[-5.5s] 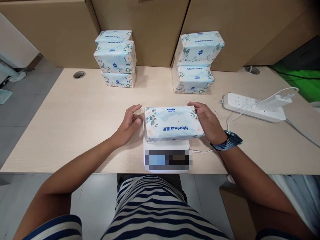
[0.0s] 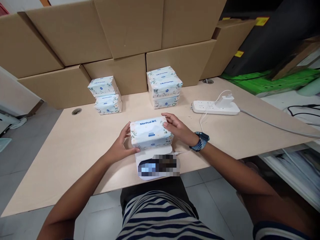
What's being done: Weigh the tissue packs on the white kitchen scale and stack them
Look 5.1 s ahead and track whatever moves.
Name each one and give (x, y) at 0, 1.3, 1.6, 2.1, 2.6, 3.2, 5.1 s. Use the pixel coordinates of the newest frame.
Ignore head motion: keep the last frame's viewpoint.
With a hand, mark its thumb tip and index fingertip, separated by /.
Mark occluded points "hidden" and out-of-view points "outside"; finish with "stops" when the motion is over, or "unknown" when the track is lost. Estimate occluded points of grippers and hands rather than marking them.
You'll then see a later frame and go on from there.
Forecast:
floral Manhua tissue pack: (150, 132) (155, 132) (155, 131) (155, 132) (155, 132) (155, 132) (175, 105)
left hand: (140, 150)/(130, 121) (125, 139)/(130, 127) (123, 135)/(129, 127) (122, 136)/(127, 125) (122, 136)/(128, 125) (123, 136)/(128, 125) (151, 97)/(163, 100)
right hand: (161, 123)/(159, 114) (173, 117)/(160, 112) (173, 116)/(161, 112) (173, 116)/(161, 113) (175, 116)/(161, 113) (175, 116)/(162, 113) (186, 102)/(189, 93)

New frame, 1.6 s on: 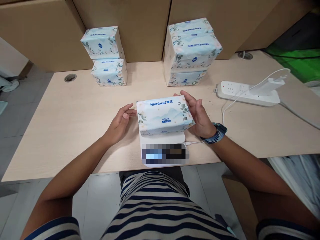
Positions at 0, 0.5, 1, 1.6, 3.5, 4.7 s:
floral Manhua tissue pack: (165, 114) (165, 114) (165, 114) (165, 114) (199, 82) (184, 86)
left hand: (125, 115)/(133, 105) (124, 115)/(130, 101) (124, 116)/(132, 102) (125, 116)/(132, 103) (171, 63)/(184, 71) (102, 88)/(112, 88)
right hand: (198, 96)/(176, 89) (197, 97)/(176, 90) (201, 97)/(177, 91) (200, 97)/(177, 90) (217, 78)/(222, 66) (183, 93)/(183, 83)

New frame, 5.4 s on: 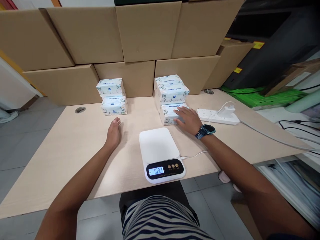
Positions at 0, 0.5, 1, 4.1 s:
floral Manhua tissue pack: (114, 105) (114, 105) (111, 106) (163, 135)
left hand: (113, 118)/(118, 117) (99, 110)/(99, 111) (94, 106)/(98, 111) (136, 133)/(143, 124)
right hand: (175, 119)/(173, 111) (128, 104)/(135, 100) (113, 100)/(113, 98) (187, 122)/(167, 118)

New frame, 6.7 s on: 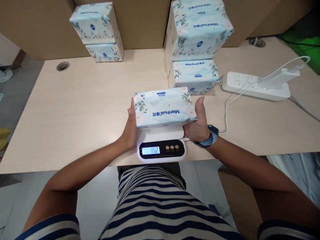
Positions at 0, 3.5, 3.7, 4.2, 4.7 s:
floral Manhua tissue pack: (165, 107) (201, 54) stops
floral Manhua tissue pack: (94, 23) outside hidden (163, 106) (148, 114)
right hand: (204, 93)/(169, 89) outside (86, 105)/(50, 30) (198, 118)/(203, 90) (182, 146)/(194, 124)

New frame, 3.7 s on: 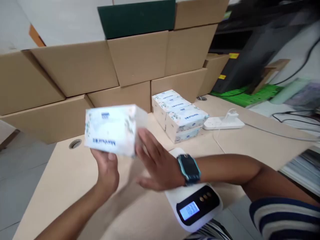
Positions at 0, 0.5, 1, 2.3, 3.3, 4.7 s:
floral Manhua tissue pack: (115, 129) (198, 164) (191, 173) (183, 163) (214, 143) (199, 138)
left hand: (109, 153)/(96, 127) (178, 186)/(165, 161) (148, 151)/(138, 145) (147, 158)/(151, 150) (226, 189)/(196, 145) (115, 139)/(119, 134)
right hand: (132, 178)/(130, 141) (221, 163)/(210, 141) (229, 195)/(232, 174) (202, 142)/(184, 142) (264, 156)/(232, 134) (129, 135)/(134, 129)

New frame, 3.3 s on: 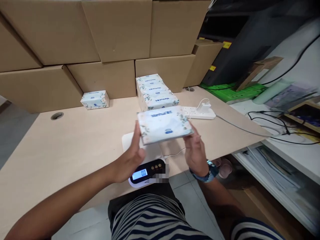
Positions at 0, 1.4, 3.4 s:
floral Manhua tissue pack: (95, 100) (95, 100) (136, 154)
left hand: (145, 151)/(147, 124) (89, 116)/(96, 113) (148, 133)/(153, 129)
right hand: (192, 135)/(181, 119) (103, 115)/(112, 111) (141, 169)/(133, 152)

